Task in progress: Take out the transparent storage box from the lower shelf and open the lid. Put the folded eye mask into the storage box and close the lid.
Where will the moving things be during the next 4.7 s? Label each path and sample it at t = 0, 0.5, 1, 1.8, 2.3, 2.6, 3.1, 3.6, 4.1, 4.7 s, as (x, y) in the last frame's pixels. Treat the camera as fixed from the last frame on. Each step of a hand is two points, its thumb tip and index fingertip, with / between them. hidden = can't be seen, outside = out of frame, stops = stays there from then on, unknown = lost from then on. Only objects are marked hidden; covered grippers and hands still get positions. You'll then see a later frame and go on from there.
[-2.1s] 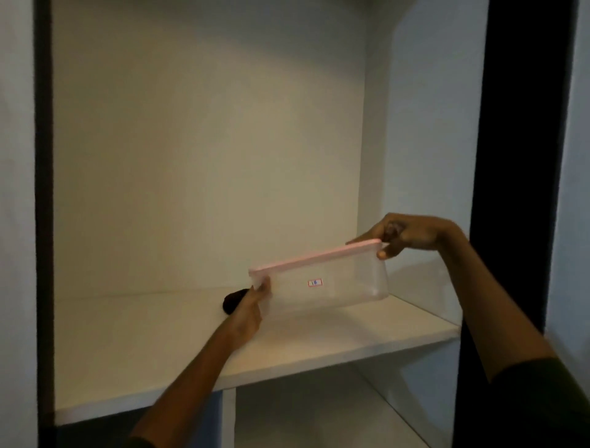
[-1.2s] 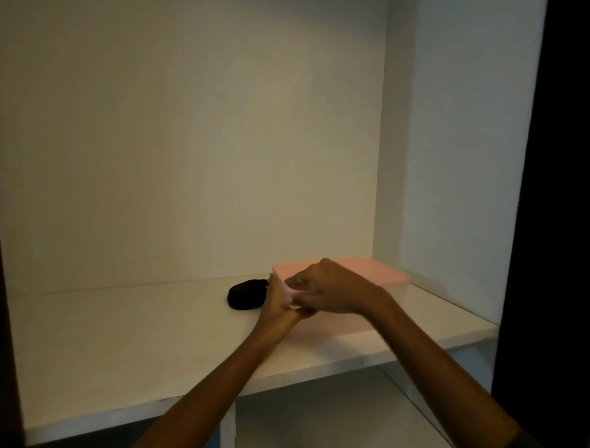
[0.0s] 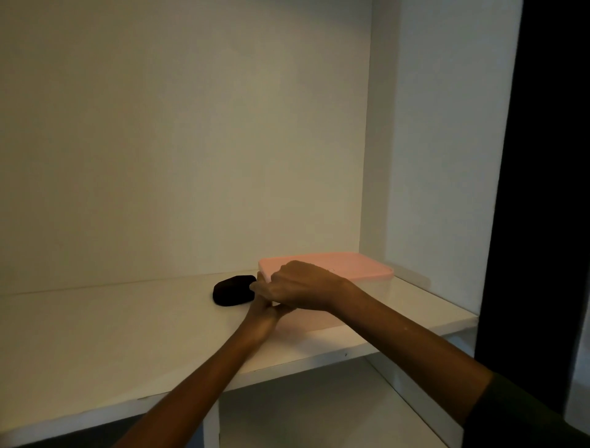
transparent plastic storage box: (327, 303) (334, 303) (338, 297) (337, 299) (335, 296) (330, 300) stops
pink plastic lid: (326, 267) (334, 269) (331, 266) (325, 246) (392, 227) (399, 262) (385, 277) (393, 287) stops
folded black eye mask: (235, 290) (235, 290) (235, 290) (235, 290) (235, 290) (235, 290) (235, 290) (235, 290) (240, 288) (266, 229)
left hand: (277, 303)/(281, 295) (272, 285)/(269, 264) (293, 288)/(282, 261) (299, 289)/(285, 264) (293, 287)/(277, 259) (295, 287)/(280, 259) (285, 281)/(271, 256) (219, 279)/(202, 279) (227, 292)/(206, 287) (263, 224)/(255, 210)
right hand: (272, 291)/(250, 281) (280, 263)/(268, 249) (367, 256)/(375, 255) (363, 219)/(364, 228) (428, 223)/(439, 205) (426, 263)/(445, 248) (410, 268)/(443, 259) (385, 227)/(386, 218) (352, 212)/(348, 209) (345, 230)/(343, 231)

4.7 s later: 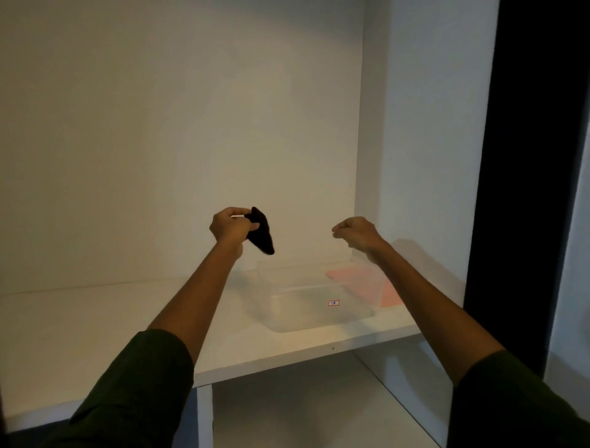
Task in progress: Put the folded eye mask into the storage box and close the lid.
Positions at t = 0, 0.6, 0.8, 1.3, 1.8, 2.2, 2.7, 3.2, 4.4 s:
transparent plastic storage box: (320, 297) (320, 297) (320, 297) (320, 297) (320, 297) (320, 297) (320, 297) (320, 297) (296, 286)
pink plastic lid: (371, 284) (371, 284) (371, 284) (371, 284) (371, 284) (367, 284) (365, 280) (358, 211) (309, 262)
folded black eye mask: (260, 230) (315, 256) (313, 274) (290, 298) stops
left hand: (257, 226)/(250, 212) (302, 248)/(293, 249) (303, 264)/(293, 266) (297, 260)/(288, 254) (255, 260)/(255, 260) (248, 267)/(260, 260) (251, 264)/(257, 257) (258, 255)/(254, 257) (247, 257)/(245, 259)
right hand: (335, 232)/(334, 233) (325, 257)/(327, 256) (321, 270)/(336, 275) (326, 267)/(328, 265) (402, 265)/(402, 267) (369, 322)/(403, 289) (378, 285)/(411, 281) (390, 192)/(400, 187) (327, 249)/(337, 245)

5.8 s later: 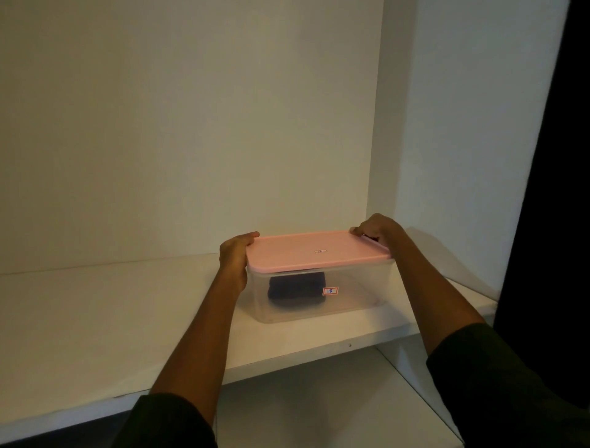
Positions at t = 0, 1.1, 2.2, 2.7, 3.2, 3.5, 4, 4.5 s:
transparent plastic storage box: (320, 285) (317, 284) (319, 285) (312, 271) (332, 267) (353, 251) (374, 241) (372, 240)
pink plastic lid: (320, 250) (317, 250) (319, 251) (312, 242) (329, 238) (353, 227) (375, 220) (373, 219)
left hand: (256, 236)/(255, 236) (257, 233)/(256, 234) (287, 252)/(258, 225) (243, 233)/(240, 242) (298, 270)/(286, 244) (311, 271)/(294, 243) (297, 264)/(281, 245) (296, 264)/(282, 246)
right hand: (350, 231)/(367, 233) (360, 236)/(374, 242) (357, 243)/(368, 246) (366, 243)/(379, 226) (325, 263)/(325, 246) (341, 248)/(339, 239) (353, 229)/(359, 228) (356, 234)/(360, 232)

